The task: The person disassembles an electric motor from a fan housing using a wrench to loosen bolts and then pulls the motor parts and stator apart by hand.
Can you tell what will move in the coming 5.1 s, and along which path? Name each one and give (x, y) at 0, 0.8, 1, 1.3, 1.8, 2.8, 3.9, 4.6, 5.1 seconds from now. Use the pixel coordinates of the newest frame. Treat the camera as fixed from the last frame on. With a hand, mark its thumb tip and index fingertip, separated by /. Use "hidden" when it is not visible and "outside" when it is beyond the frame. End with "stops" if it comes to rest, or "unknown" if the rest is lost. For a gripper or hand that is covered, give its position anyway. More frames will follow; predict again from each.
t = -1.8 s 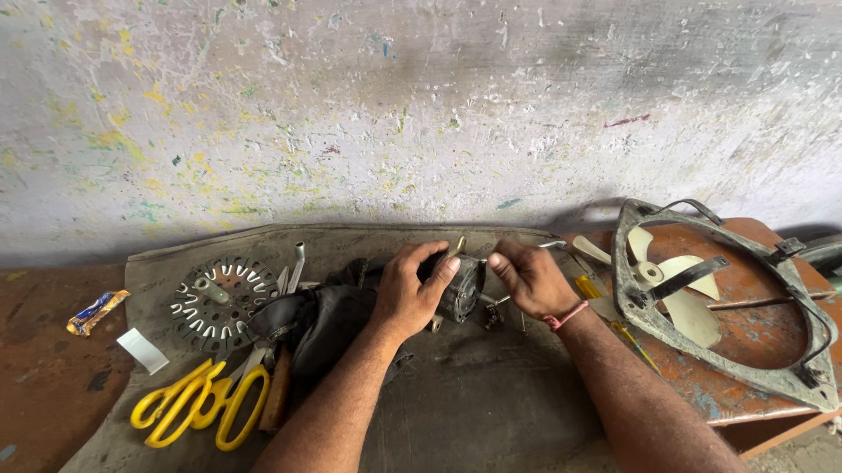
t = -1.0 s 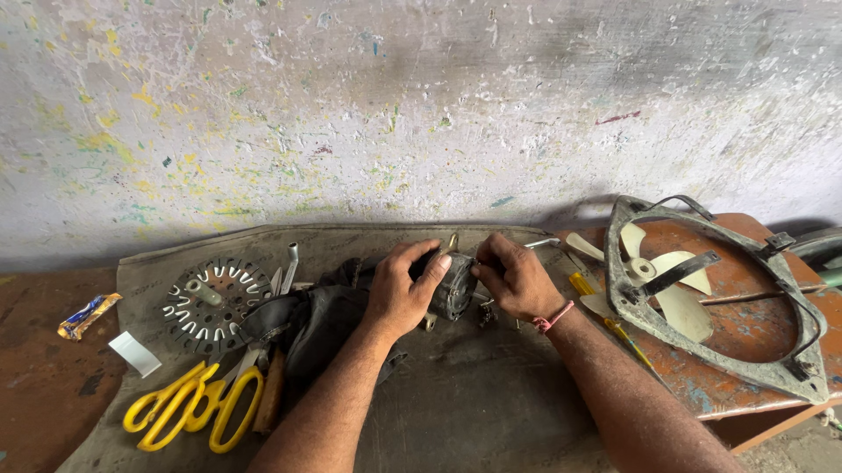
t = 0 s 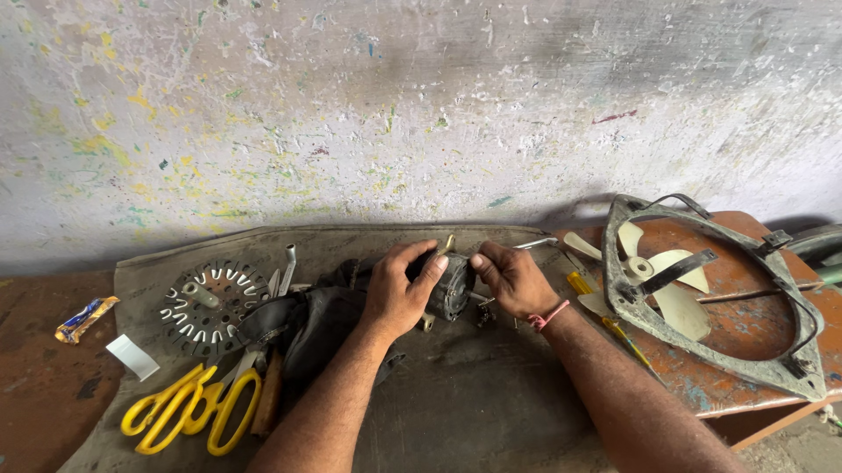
left hand: (444, 261)/(432, 246) (443, 261)/(431, 247) (443, 260)/(432, 246) (443, 259)/(431, 246) (444, 259)/(432, 247) (440, 259)/(429, 235) (421, 238)/(415, 230) (460, 267)/(453, 259) (460, 267)/(453, 259)
right hand: (473, 261)/(479, 272) (474, 270)/(482, 267) (480, 266)/(488, 262) (473, 266)/(479, 267) (475, 263)/(482, 261) (477, 258)/(478, 255) (493, 253)/(487, 252) (493, 258)/(490, 248) (492, 252)/(489, 256)

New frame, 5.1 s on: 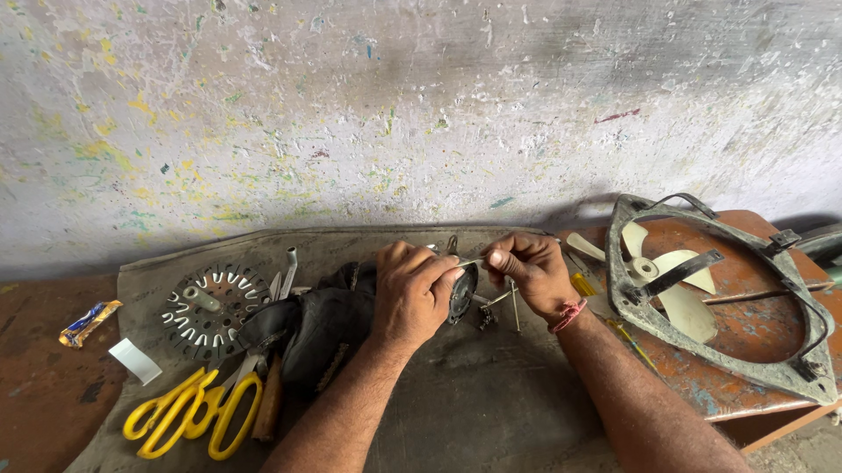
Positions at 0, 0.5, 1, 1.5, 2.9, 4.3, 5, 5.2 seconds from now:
round electric fan motor: (455, 290) (455, 290) (455, 290) (455, 290) (444, 282) (431, 287) stops
L-shaped steel socket wrench: (545, 244) (545, 244) (545, 244) (545, 244) (495, 257) (463, 265) stops
long thin motor bolt: (470, 263) (470, 266) (474, 269) (478, 271) (511, 321) stops
left hand: (461, 271)/(454, 263) (459, 275)/(456, 271) (462, 276)/(459, 274) (471, 278)/(465, 274) (463, 330)/(408, 244) (445, 280)/(421, 258) stops
right hand: (493, 256)/(490, 260) (494, 256)/(487, 246) (493, 249)/(481, 249) (496, 252)/(487, 256) (501, 262)/(496, 250) (475, 265)/(483, 267) (467, 271)/(474, 275) (471, 270)/(476, 277)

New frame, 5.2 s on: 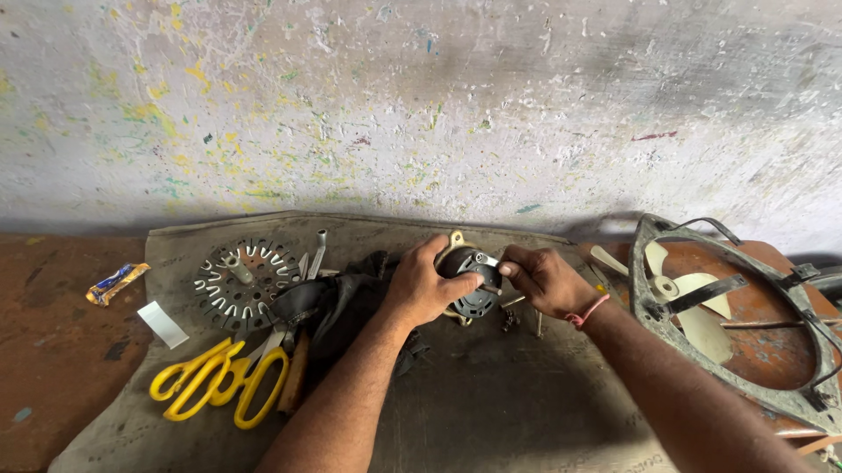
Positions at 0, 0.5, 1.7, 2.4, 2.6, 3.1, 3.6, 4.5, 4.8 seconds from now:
round electric fan motor: (467, 280) (474, 303) (470, 281) stops
L-shaped steel socket wrench: (496, 264) (407, 218) (542, 271) (587, 262) stops
left hand: (479, 281)/(456, 249) (479, 281)/(459, 253) (481, 279)/(455, 257) (462, 248)/(456, 243) stops
right hand: (502, 270)/(505, 278) (469, 245)/(464, 261) (542, 270)/(524, 266) (480, 268)/(488, 257) (489, 274)/(486, 257) (479, 267)/(488, 254) stops

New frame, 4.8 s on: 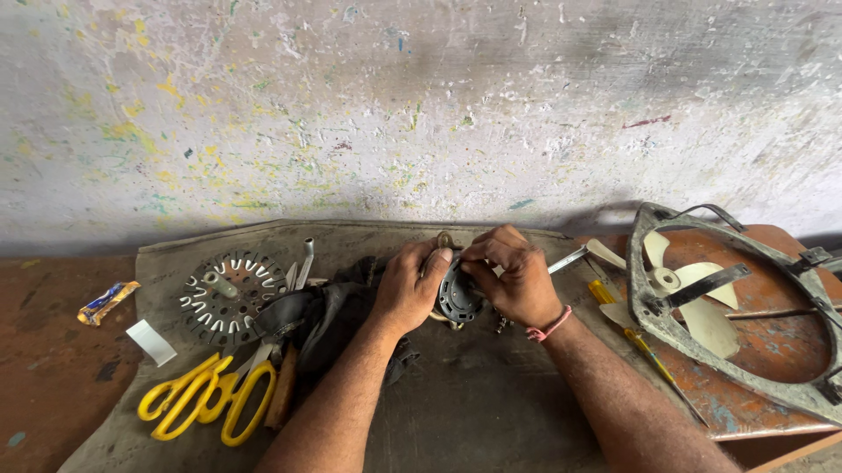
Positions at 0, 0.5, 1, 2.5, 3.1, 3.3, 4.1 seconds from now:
small metal nut: hidden hidden hidden hidden (482, 251) (463, 258) (505, 266)
right hand: (466, 268)/(466, 258) (462, 265)/(470, 257) (463, 265)/(475, 251) (458, 276)/(461, 262) (483, 250)/(486, 245) (465, 262)/(469, 254) (508, 271)/(505, 267)

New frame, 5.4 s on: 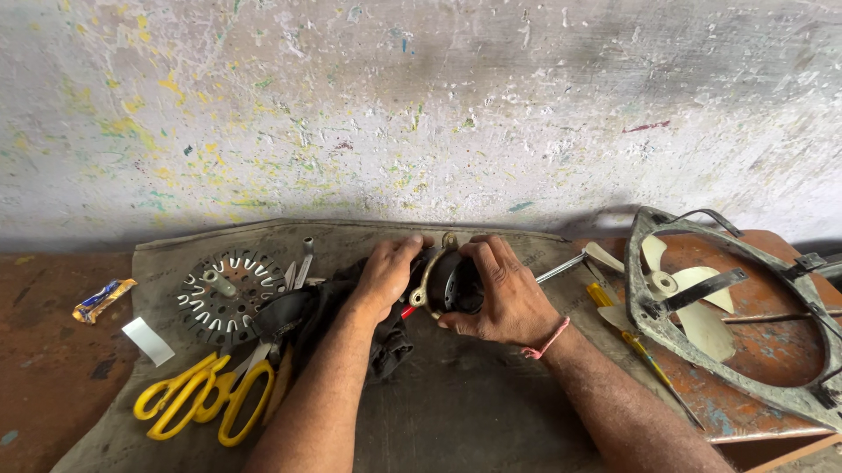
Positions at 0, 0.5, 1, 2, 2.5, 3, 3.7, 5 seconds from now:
long thin motor bolt: hidden hidden (445, 233) (449, 232) (472, 246) (485, 251) stops
small metal nut: hidden hidden hidden hidden hidden (510, 243) (501, 252) (486, 253)
left hand: (418, 237)/(434, 243) (384, 239)/(383, 237) (450, 248)/(447, 249) (451, 251)/(452, 247) (459, 260)/(456, 250) (462, 264)/(461, 254) stops
right hand: (446, 326)/(464, 250) (468, 318)/(481, 249) (475, 322)/(465, 252) (507, 301)/(502, 302) (510, 304)/(507, 300) (524, 244)/(527, 242) (511, 257)/(518, 247) (509, 270)/(507, 266)

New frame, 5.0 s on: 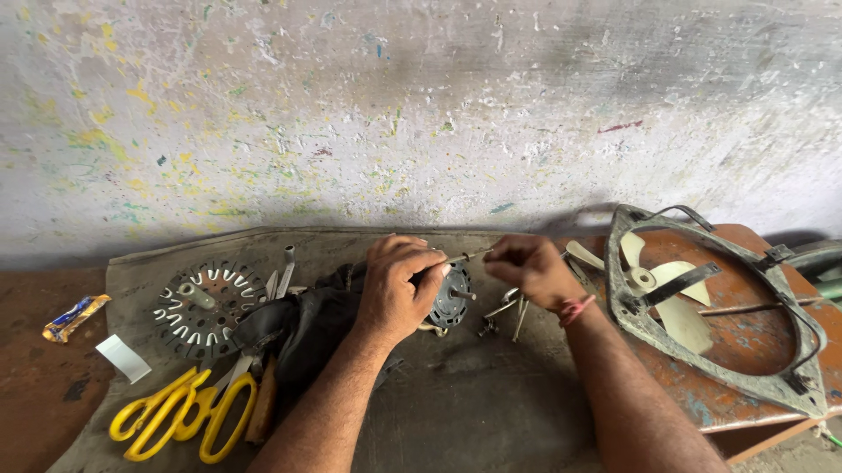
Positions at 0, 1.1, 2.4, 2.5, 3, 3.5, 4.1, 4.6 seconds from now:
right hand: (489, 271)/(487, 268) (498, 253)/(496, 249) (501, 252)/(493, 231) (496, 252)/(489, 236) (486, 249)/(481, 243) (485, 246)/(475, 244) (491, 251)/(481, 235) (494, 252)/(489, 238)

